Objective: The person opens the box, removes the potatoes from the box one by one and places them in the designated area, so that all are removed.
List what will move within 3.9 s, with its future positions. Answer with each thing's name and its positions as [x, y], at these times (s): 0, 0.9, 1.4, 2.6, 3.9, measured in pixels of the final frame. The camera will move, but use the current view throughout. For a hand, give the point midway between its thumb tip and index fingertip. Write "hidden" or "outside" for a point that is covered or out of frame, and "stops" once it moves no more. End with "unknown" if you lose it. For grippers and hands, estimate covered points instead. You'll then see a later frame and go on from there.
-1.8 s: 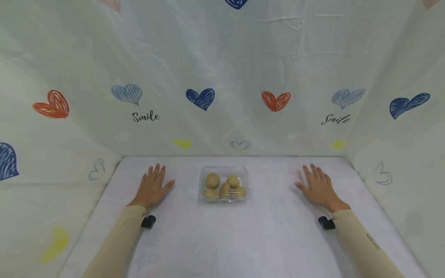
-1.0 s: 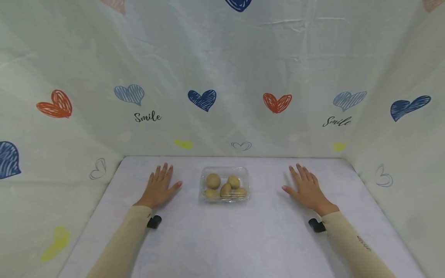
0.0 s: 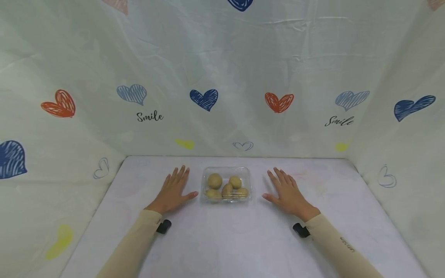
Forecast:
right hand: [265, 184] [252, 189] [245, 191] [241, 191] [239, 190]

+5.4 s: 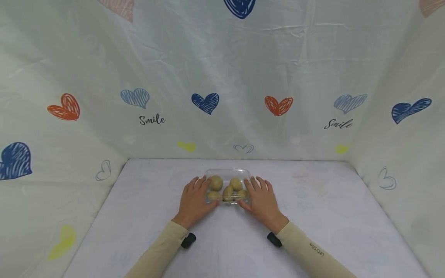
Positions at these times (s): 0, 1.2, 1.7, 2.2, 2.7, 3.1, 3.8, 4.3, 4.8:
left hand: [211, 191] [212, 194] [211, 195] [211, 194] [209, 194] [208, 193] [206, 191] [204, 181] [203, 176]
right hand: [240, 192] [241, 193] [241, 193] [242, 194] [242, 194] [241, 193] [245, 189] [247, 180] [248, 175]

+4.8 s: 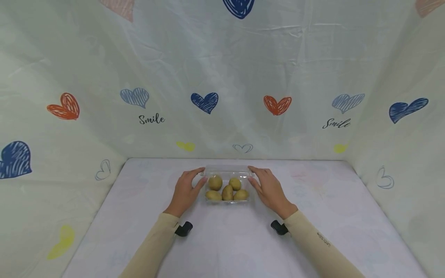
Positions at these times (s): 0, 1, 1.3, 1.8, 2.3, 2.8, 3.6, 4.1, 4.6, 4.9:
clear plastic hinged box: [227, 184] [227, 181] [227, 179] [227, 178] stops
left hand: [202, 175] [199, 185] stops
right hand: [247, 174] [250, 165] [249, 163] [248, 162] [248, 162] [246, 164] [242, 178] [238, 191] [237, 195] [238, 197]

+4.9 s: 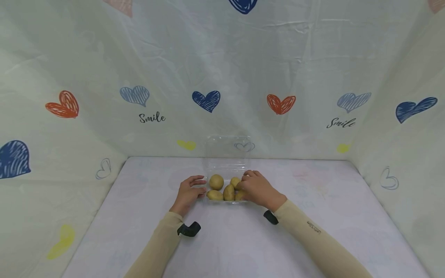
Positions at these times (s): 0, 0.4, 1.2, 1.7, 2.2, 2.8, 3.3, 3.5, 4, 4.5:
oval yellow potato: [241, 195] [240, 196] [241, 191] [243, 183] [260, 177] [272, 177] [277, 176] [277, 176] [277, 179] [278, 181]
right hand: [240, 197] [238, 198] [240, 193] [243, 186] [259, 180] [270, 180] [276, 179] [277, 179] [277, 181] [280, 184]

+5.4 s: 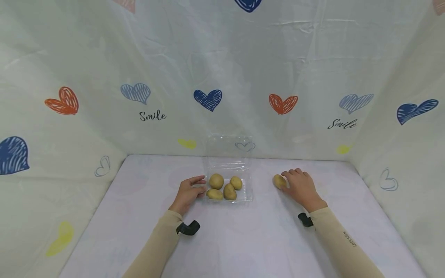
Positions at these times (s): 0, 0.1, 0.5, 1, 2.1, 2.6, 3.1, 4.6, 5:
small round yellow potato: [236, 183] [236, 183] [236, 183] [236, 183] [236, 183] [235, 183] [235, 184] [245, 178] [259, 175]
right hand: [282, 183] [281, 182] [269, 178] [252, 180] [235, 184] [232, 186] [234, 187] [243, 181] [257, 179]

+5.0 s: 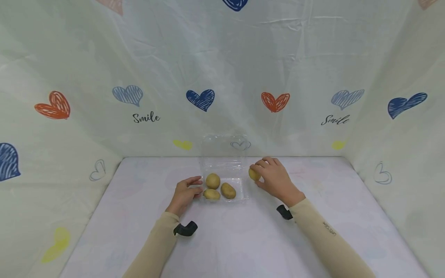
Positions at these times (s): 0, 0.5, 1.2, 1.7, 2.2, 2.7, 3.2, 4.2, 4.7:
small round yellow potato: [254, 174] [275, 174] [290, 177] [291, 179] stops
right hand: [252, 177] [273, 177] [290, 179] [290, 181] [289, 182] [288, 182] [278, 179] [236, 187] [228, 190]

